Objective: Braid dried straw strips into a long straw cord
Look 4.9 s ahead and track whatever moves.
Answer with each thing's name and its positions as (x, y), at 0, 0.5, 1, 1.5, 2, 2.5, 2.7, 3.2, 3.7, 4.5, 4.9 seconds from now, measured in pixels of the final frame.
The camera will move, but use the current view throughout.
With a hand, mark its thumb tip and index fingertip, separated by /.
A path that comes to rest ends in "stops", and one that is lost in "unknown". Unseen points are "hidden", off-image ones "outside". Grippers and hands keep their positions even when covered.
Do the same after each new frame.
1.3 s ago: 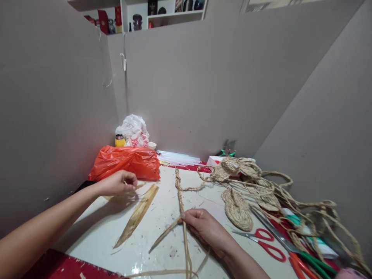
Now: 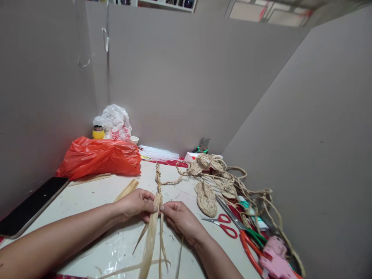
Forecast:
braided straw cord: (159, 191) (159, 192) (160, 191) (160, 191) (161, 199) (160, 196) stops
wide straw strip: (151, 236) (150, 240) (150, 245) (153, 244) (152, 214) (156, 245) (156, 242) (140, 232) (124, 242) hidden hidden
long thin straw strip: hidden hidden hidden hidden (103, 171) (79, 189) (70, 195) stops
left hand: (161, 210)/(158, 207) (158, 211)/(154, 204) (160, 213)/(157, 205) (162, 207)/(161, 197) (93, 117)/(102, 99) (125, 175)/(122, 176) (160, 203)/(154, 209) (157, 185)/(152, 189) (162, 202)/(161, 207) (157, 204)/(159, 210) (157, 206)/(159, 208)
right hand: (159, 205)/(164, 217) (161, 204)/(166, 217) (156, 208)/(164, 219) (157, 210)/(167, 219) (161, 212)/(165, 218) (159, 210)/(165, 219) (158, 209)/(166, 218) (158, 207)/(163, 217) (159, 202)/(163, 214) (159, 205)/(160, 220) (157, 208)/(157, 221)

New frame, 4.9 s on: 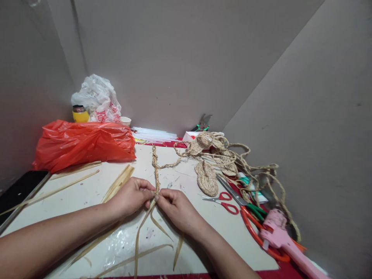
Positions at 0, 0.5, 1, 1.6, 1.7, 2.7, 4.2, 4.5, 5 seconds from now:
left hand: (155, 194)/(157, 196) (155, 195)/(156, 196) (152, 201)/(157, 198) (158, 197)/(160, 190) (162, 201)/(163, 201) (162, 201)/(154, 206) (162, 198)/(155, 205) (162, 196)/(155, 203) (154, 204)/(156, 213)
right hand: (155, 196)/(155, 210) (154, 194)/(159, 208) (153, 193)/(164, 209) (157, 193)/(164, 204) (156, 194)/(164, 206) (159, 200)/(168, 212) (157, 249)/(170, 270) (161, 190)/(158, 205) (155, 197)/(160, 212)

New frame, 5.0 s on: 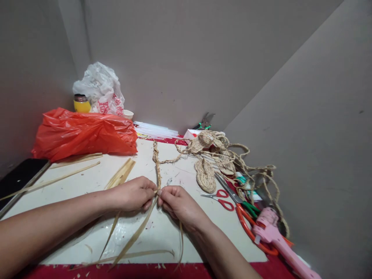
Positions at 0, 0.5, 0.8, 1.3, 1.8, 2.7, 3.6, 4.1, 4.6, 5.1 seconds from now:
braided straw cord: (158, 175) (157, 177) (158, 175) (157, 176) (156, 178) (151, 176) (162, 177) (161, 186) (160, 185) (158, 184)
left hand: (155, 197)/(156, 206) (164, 207)/(165, 204) (155, 187)/(158, 188) (158, 194)/(157, 206) (154, 197)/(152, 206) (159, 206)/(155, 208) (156, 206)/(155, 206) (148, 204)/(149, 192) (160, 202)/(157, 212) (157, 204)/(151, 209)
right hand: (156, 191)/(160, 205) (154, 193)/(160, 207) (158, 191)/(157, 199) (156, 196)/(159, 207) (166, 200)/(166, 211) (154, 188)/(157, 204) (157, 196)/(165, 208) (158, 204)/(157, 208) (160, 207)/(160, 215) (165, 205)/(169, 215)

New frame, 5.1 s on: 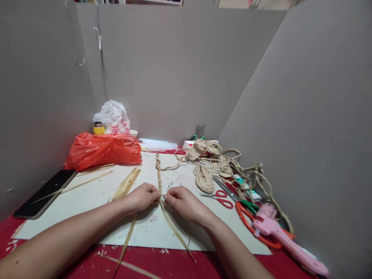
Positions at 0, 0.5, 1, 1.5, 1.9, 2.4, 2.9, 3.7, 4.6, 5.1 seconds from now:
long thin straw strip: (74, 187) (74, 187) (74, 187) (74, 187) (74, 187) (74, 187) (74, 187) (74, 187) (82, 174) (177, 221)
left hand: (160, 198)/(155, 202) (161, 198)/(154, 200) (163, 199)/(156, 200) (162, 198)/(156, 203) (161, 195)/(158, 207) (169, 222)/(163, 229) (159, 197)/(159, 202) (161, 198)/(159, 203) unknown
right hand: (166, 199)/(170, 207) (155, 223)/(167, 232) (155, 192)/(164, 203) (157, 193)/(166, 203) (157, 189)/(165, 203) (159, 197)/(161, 204) (159, 198)/(164, 204) (178, 176)/(176, 181) (102, 174)/(99, 175) (161, 189)/(165, 183)

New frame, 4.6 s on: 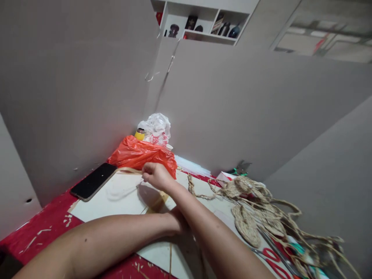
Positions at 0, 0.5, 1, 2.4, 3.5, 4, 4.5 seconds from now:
long thin straw strip: (129, 170) (254, 272) outside outside hidden hidden hidden
right hand: (146, 177)/(143, 177) (221, 221)/(218, 214) (221, 236)/(218, 238) (210, 237)/(211, 243) (200, 226)/(201, 239) (200, 224)/(196, 237) (208, 219)/(205, 232)

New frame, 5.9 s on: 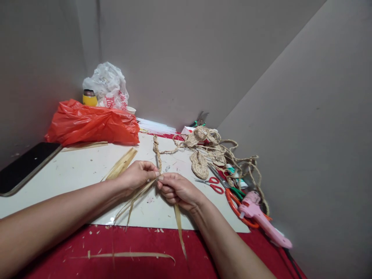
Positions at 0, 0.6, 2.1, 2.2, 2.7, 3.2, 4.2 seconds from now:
left hand: (161, 174)/(157, 175) (158, 178)/(160, 181) (156, 181)/(155, 189) (156, 180)/(155, 188) (160, 182)/(153, 187) (163, 181)/(155, 188) (161, 182)/(158, 188)
right hand: (158, 178)/(161, 187) (159, 180)/(160, 187) (159, 181)/(160, 189) (158, 181)/(159, 190) (161, 185)/(165, 196) unknown

